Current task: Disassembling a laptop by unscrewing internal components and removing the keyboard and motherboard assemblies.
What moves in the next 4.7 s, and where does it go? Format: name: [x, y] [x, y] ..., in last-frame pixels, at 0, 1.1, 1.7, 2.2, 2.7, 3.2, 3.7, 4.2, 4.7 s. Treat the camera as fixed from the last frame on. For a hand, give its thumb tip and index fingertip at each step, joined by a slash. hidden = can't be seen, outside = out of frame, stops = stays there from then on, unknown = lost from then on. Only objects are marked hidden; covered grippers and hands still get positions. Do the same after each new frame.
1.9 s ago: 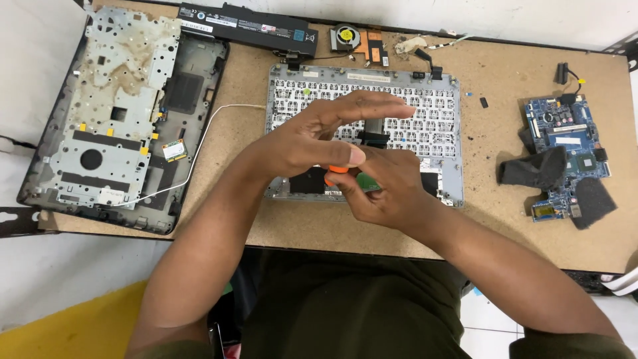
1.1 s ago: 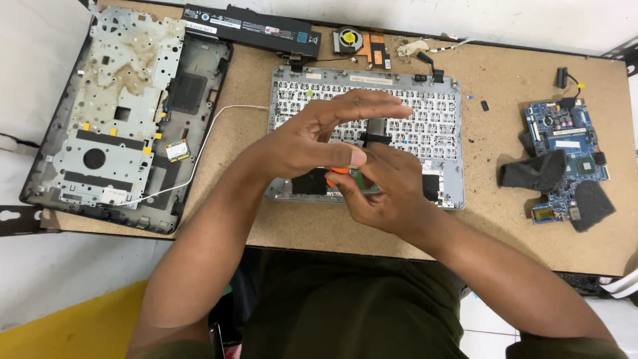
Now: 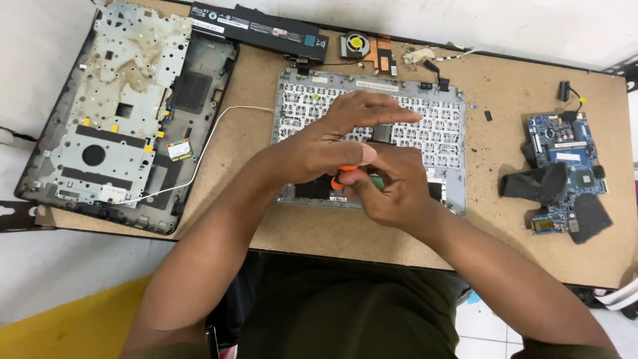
orange and black screwdriver: [344, 174] [472, 124] [486, 92] [480, 99] [484, 100] [581, 91] [562, 91] [579, 67] [527, 92]
left hand: [374, 152]/[414, 121] [353, 88]/[340, 73] [331, 102]/[314, 65] [324, 102]/[319, 69] [328, 99]/[320, 74] [333, 96]/[326, 71] [331, 95]/[322, 72] [329, 93]/[325, 78] [304, 87]/[312, 76]
right hand: [345, 169]/[342, 177] [495, 93]/[468, 90] [471, 93]/[476, 89] [465, 99]/[467, 93] [466, 100]/[471, 94] [595, 56]/[574, 57] [534, 71]/[552, 60] [580, 62]/[581, 34] [507, 88]/[505, 83]

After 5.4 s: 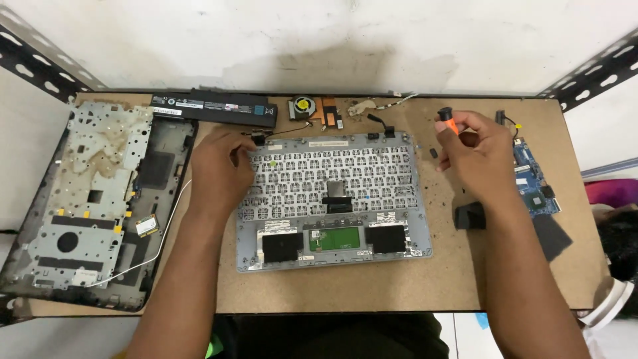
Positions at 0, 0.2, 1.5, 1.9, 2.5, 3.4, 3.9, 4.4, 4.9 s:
orange and black screwdriver: [454, 136] [458, 138] [441, 153] [447, 166] [445, 177] [439, 181] [436, 187] [435, 189] [434, 192]
left hand: [241, 147]/[255, 150] [238, 144]/[252, 148] [247, 143]/[250, 133] [253, 148]/[253, 132] [197, 140]/[198, 129] [134, 190]/[87, 154] [135, 195]/[70, 158] [133, 196]/[67, 159] [133, 205]/[65, 168]
right hand: [440, 126]/[437, 124] [447, 125]/[442, 123] [442, 125]/[446, 140] [439, 129]/[434, 124] [437, 144]/[436, 129] [435, 149]/[437, 135] [432, 151]/[431, 136] [431, 152]/[430, 141] [423, 155]/[425, 140]

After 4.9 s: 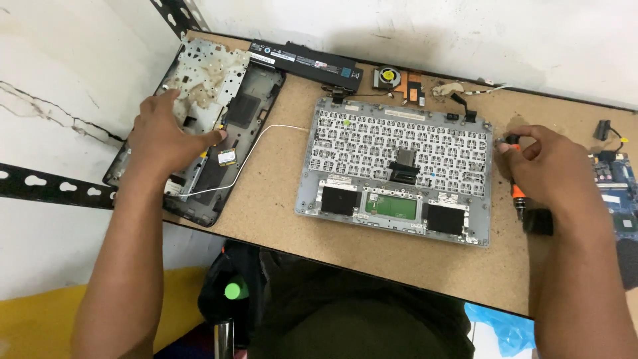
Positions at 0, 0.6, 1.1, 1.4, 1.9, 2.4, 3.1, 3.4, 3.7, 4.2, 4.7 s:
stained perforated metal plate: [194, 113] [185, 114] [240, 101] [323, 113] [338, 137] [322, 156] [302, 170] [299, 170] [280, 170] [259, 152] [252, 162]
black laptop bottom cover: [201, 137] [201, 137] [201, 137] [201, 137] [201, 137] [199, 133] [192, 125] [187, 118] [188, 113] [195, 108] [209, 121]
left hand: [223, 135]/[175, 90] [214, 128]/[153, 80] [269, 128]/[211, 73] [349, 154]/[302, 81] [281, 106]/[259, 79] [164, 97]/[159, 86] [135, 86]/[147, 79] [123, 77]/[138, 66] [120, 64]/[136, 59] [120, 55]/[139, 52] [143, 61]/[153, 61]
right hand: [506, 146]/[510, 133] [510, 133]/[522, 123] [429, 154]/[428, 139] [357, 143]/[346, 147] [365, 148]/[357, 145] [360, 159]/[351, 155] [326, 169]/[322, 166] [324, 168]/[352, 146] [304, 164]/[332, 142] [273, 163]/[301, 118] [271, 161]/[293, 124]

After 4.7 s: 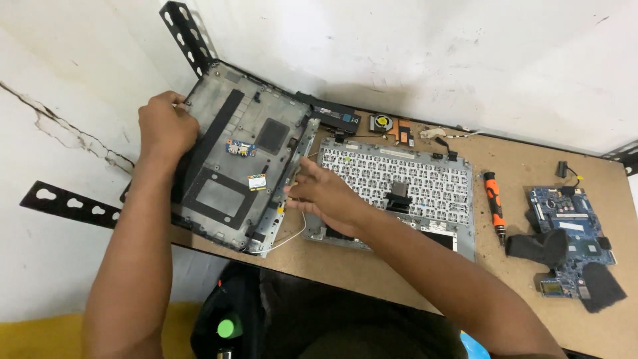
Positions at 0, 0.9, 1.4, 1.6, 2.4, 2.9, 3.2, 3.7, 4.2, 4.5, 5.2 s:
stained perforated metal plate: [288, 185] [263, 183] stops
black laptop bottom cover: [227, 157] [235, 165] [236, 165] [217, 160] [208, 153] [213, 153] [222, 154] [221, 152] [183, 121] [203, 112] [341, 71]
small white-labelled wireless card: [257, 182] [265, 191] [265, 192] [273, 155] [273, 177] stops
small blue circuit board: [240, 149] [240, 149] [240, 149] [240, 149] [240, 149] [240, 149] [232, 150] [245, 154] [267, 174] [268, 181] [268, 184]
left hand: [177, 106]/[185, 105] [192, 118]/[199, 116] [192, 121]/[199, 119] [168, 114]/[175, 114] [153, 117]/[160, 115] [156, 113]/[165, 113] [165, 111]/[174, 109] [158, 107]/[169, 108] [100, 93]/[118, 93] [123, 69]/[136, 70] [236, 17]/[248, 30]
right hand: [287, 190]/[304, 160] [271, 205]/[267, 178] [267, 196]/[270, 187] [275, 159]/[279, 147] [281, 172]/[275, 163] [267, 144]/[263, 144] [240, 161]/[247, 139] [250, 141]/[245, 142] [266, 165]/[265, 169] [272, 171]/[266, 172] [374, 141]/[361, 119]

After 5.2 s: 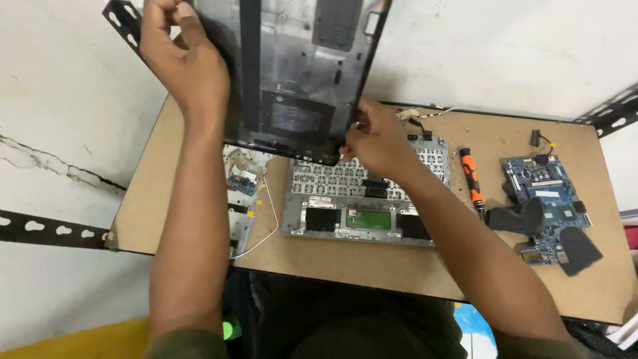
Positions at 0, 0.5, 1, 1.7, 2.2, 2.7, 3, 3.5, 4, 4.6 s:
black laptop bottom cover: [284, 58] [401, 40] [416, 51] [404, 60] [398, 65] [401, 67] [410, 69] [414, 65] [399, 52] [400, 52]
crumpled dark grey cloth: [516, 217] [516, 217] [516, 217] [516, 217] [516, 217] [516, 217] [516, 220] [531, 215] [512, 109] [433, 40]
left hand: [174, 10]/[189, 22] [312, 27]/[332, 26] [339, 43]/[355, 50] [334, 38]/[333, 65] [333, 49]/[332, 78] [341, 64]/[332, 90] [350, 71]/[355, 83] [355, 77]/[355, 95] [345, 69]/[350, 81] [355, 85]/[354, 73]
right hand: [341, 128]/[326, 107] [429, 102]/[429, 92] [448, 99]/[451, 86] [442, 104]/[450, 85] [440, 105]/[452, 79] [510, 124]/[513, 116] [494, 232]/[510, 194] [517, 223]/[523, 203] [509, 114]/[525, 98] [429, 44]/[447, 18]

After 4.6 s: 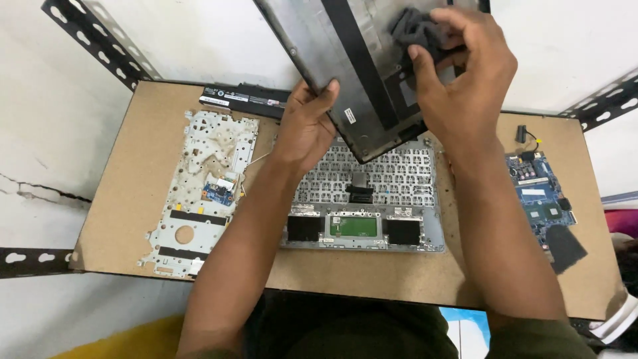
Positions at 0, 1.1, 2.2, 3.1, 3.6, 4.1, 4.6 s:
black laptop bottom cover: [384, 50] [357, 47] [362, 46] [355, 45] [356, 44] [363, 48] [353, 41]
crumpled dark grey cloth: [419, 35] [438, 42] [441, 42] [421, 45] [394, 60] [410, 60] [464, 25]
left hand: [335, 87]/[334, 73] [345, 110]/[332, 83] [345, 108]/[337, 80] [343, 106]/[335, 79] [344, 106]/[335, 78] [348, 110]/[340, 96] [340, 105]/[332, 75]
right hand: [415, 43]/[434, 15] [430, 35]/[445, 31] [444, 41]/[445, 29] [409, 55]/[409, 24] [383, 62]/[397, 42] [400, 56]/[410, 44] [458, 22]/[476, 11]

